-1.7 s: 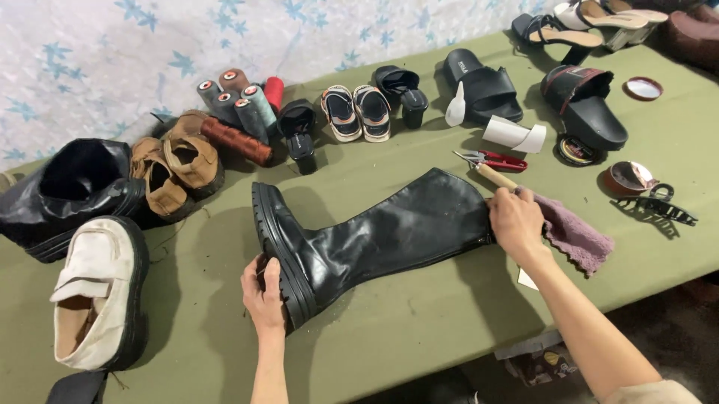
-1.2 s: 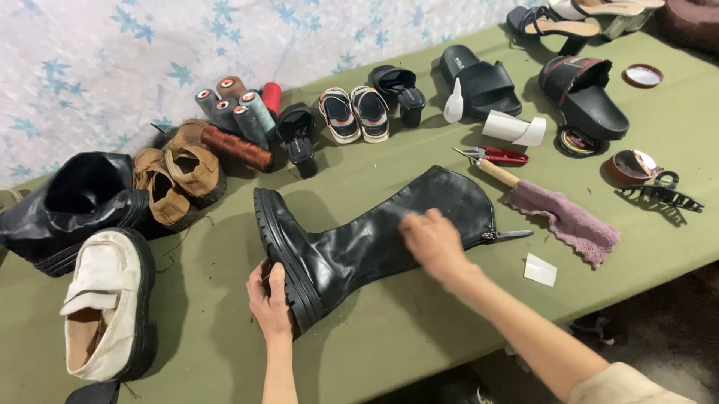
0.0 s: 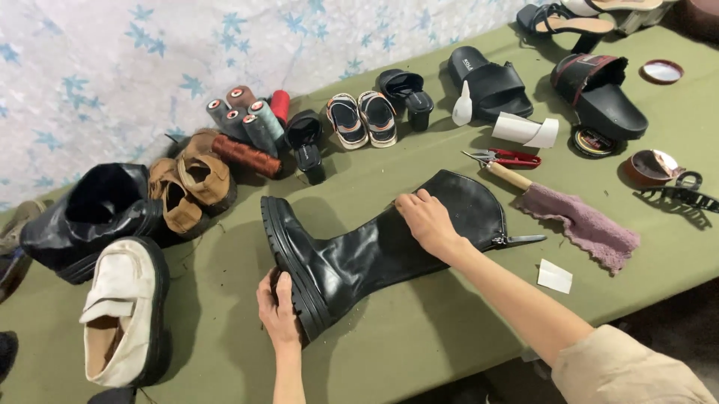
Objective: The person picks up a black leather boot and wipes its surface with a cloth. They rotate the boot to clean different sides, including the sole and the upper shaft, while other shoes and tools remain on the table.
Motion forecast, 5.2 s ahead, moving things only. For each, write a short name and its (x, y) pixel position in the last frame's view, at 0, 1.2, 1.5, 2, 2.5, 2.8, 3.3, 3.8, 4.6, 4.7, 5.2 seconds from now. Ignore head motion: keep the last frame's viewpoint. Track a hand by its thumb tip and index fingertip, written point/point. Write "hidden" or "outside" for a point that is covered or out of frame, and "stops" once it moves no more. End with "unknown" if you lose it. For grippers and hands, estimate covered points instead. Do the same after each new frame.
small brown polishing pad: (398, 202) (585, 126) (643, 163) (647, 170) (414, 185) (326, 244) (336, 231) (414, 198) (451, 174) (464, 174) (348, 240)
right hand: (405, 205)/(404, 204) (594, 128)/(594, 128) (643, 163)/(648, 165) (651, 167)/(659, 175) (423, 188)/(417, 185) (332, 249)/(328, 247) (341, 235)/(335, 231) (424, 202)/(419, 199) (455, 182)/(459, 179) (463, 179)/(467, 176) (357, 247)/(359, 246)

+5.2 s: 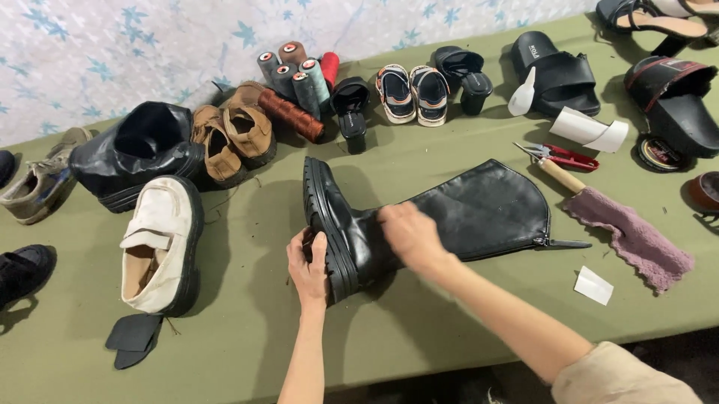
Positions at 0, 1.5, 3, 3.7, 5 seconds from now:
small brown polishing pad: (381, 213) (394, 211) (471, 208) (488, 213) (486, 214)
right hand: (389, 222)/(391, 222) (406, 228)/(403, 220) (472, 219)/(475, 209) (492, 223)/(494, 212) (492, 222)/(492, 212)

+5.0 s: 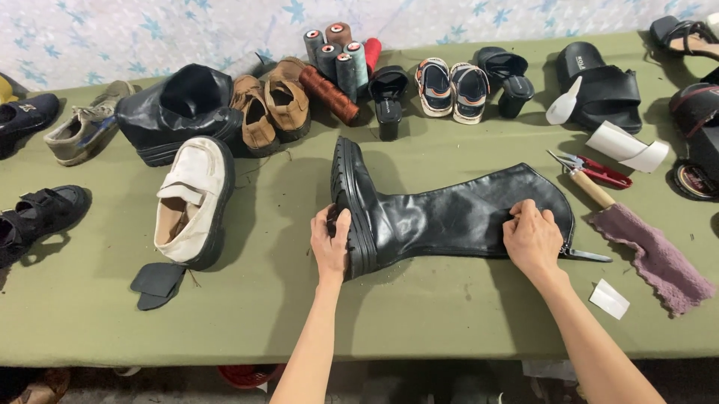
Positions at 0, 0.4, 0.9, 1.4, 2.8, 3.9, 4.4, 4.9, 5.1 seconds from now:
small brown polishing pad: (511, 215) (505, 209) (444, 225) (490, 214) (536, 188) (447, 184) (508, 183) (427, 190) (418, 194)
right hand: (516, 224)/(518, 215) (502, 225)/(507, 208) (446, 240)/(449, 227) (490, 230)/(494, 218) (533, 194)/(537, 187) (453, 195)/(453, 187) (510, 193)/(512, 185) (433, 201)/(430, 192) (426, 204)/(423, 196)

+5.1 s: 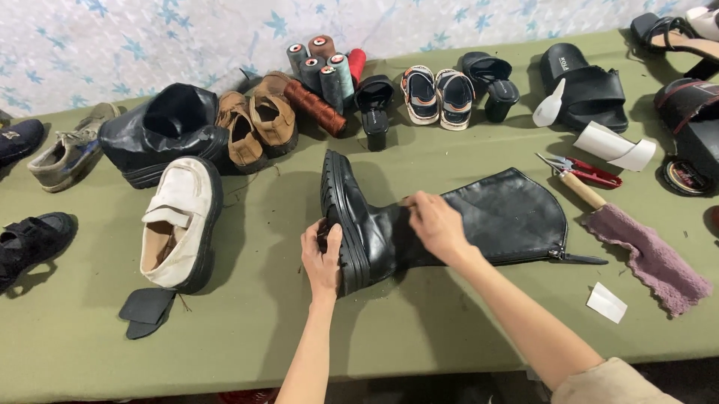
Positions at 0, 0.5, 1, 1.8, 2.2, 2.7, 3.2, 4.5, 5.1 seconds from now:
small brown polishing pad: (407, 203) (497, 183) (493, 182) (485, 190) (398, 201) (376, 213) (492, 178) (517, 178) (450, 192)
right hand: (415, 212)/(412, 204) (495, 194)/(494, 185) (497, 193)/(495, 184) (488, 199)/(492, 192) (405, 216)/(409, 210) (383, 224)/(378, 213) (498, 192)/(492, 185) (521, 193)/(523, 171) (452, 201)/(458, 201)

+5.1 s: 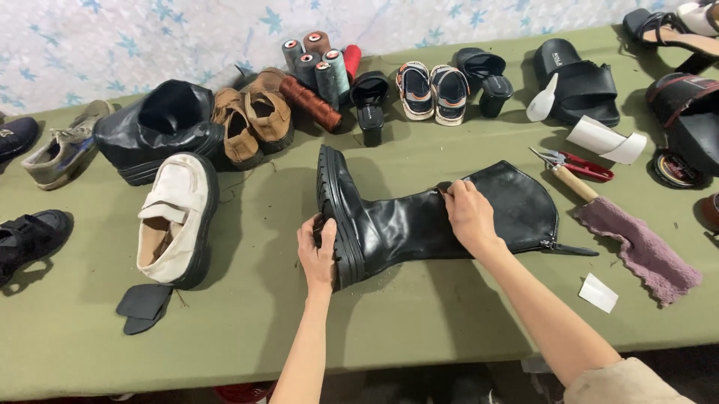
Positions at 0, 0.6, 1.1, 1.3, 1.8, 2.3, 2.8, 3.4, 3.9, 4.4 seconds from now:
small brown polishing pad: (445, 187) (447, 197) (592, 169) (712, 170) outside outside (508, 184) (432, 208) (379, 223) (525, 195)
right hand: (447, 196)/(454, 196) (448, 204)/(455, 209) (595, 177)/(600, 178) (710, 169)/(715, 186) outside outside (514, 191)/(517, 187) (431, 220)/(440, 219) (385, 234)/(393, 232) (521, 203)/(531, 205)

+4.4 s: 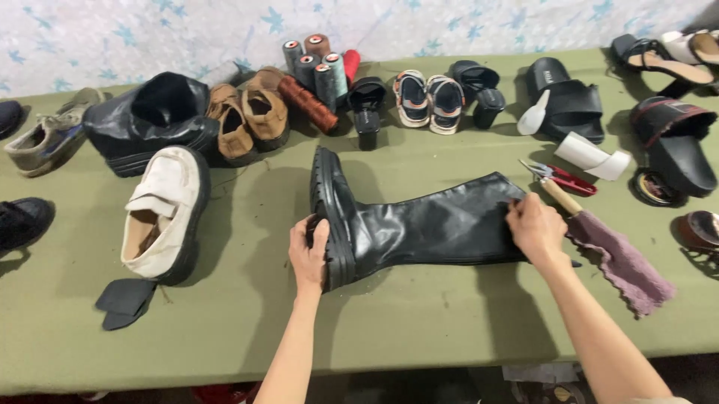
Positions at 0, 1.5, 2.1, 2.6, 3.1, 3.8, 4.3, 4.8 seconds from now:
tall black leather boot: (416, 230) (413, 229) (415, 230) (414, 230) (411, 230) (408, 231) (404, 230) (399, 231)
small brown polishing pad: (512, 205) (435, 213) (388, 231) (537, 212) (493, 196) (483, 219) (641, 188) (701, 223)
right hand: (508, 213)/(517, 216) (439, 224)/(447, 224) (391, 240)/(400, 240) (534, 216)/(547, 217) (494, 204)/(505, 202) (488, 228)/(497, 227) (642, 194)/(642, 206) (697, 216)/(712, 235)

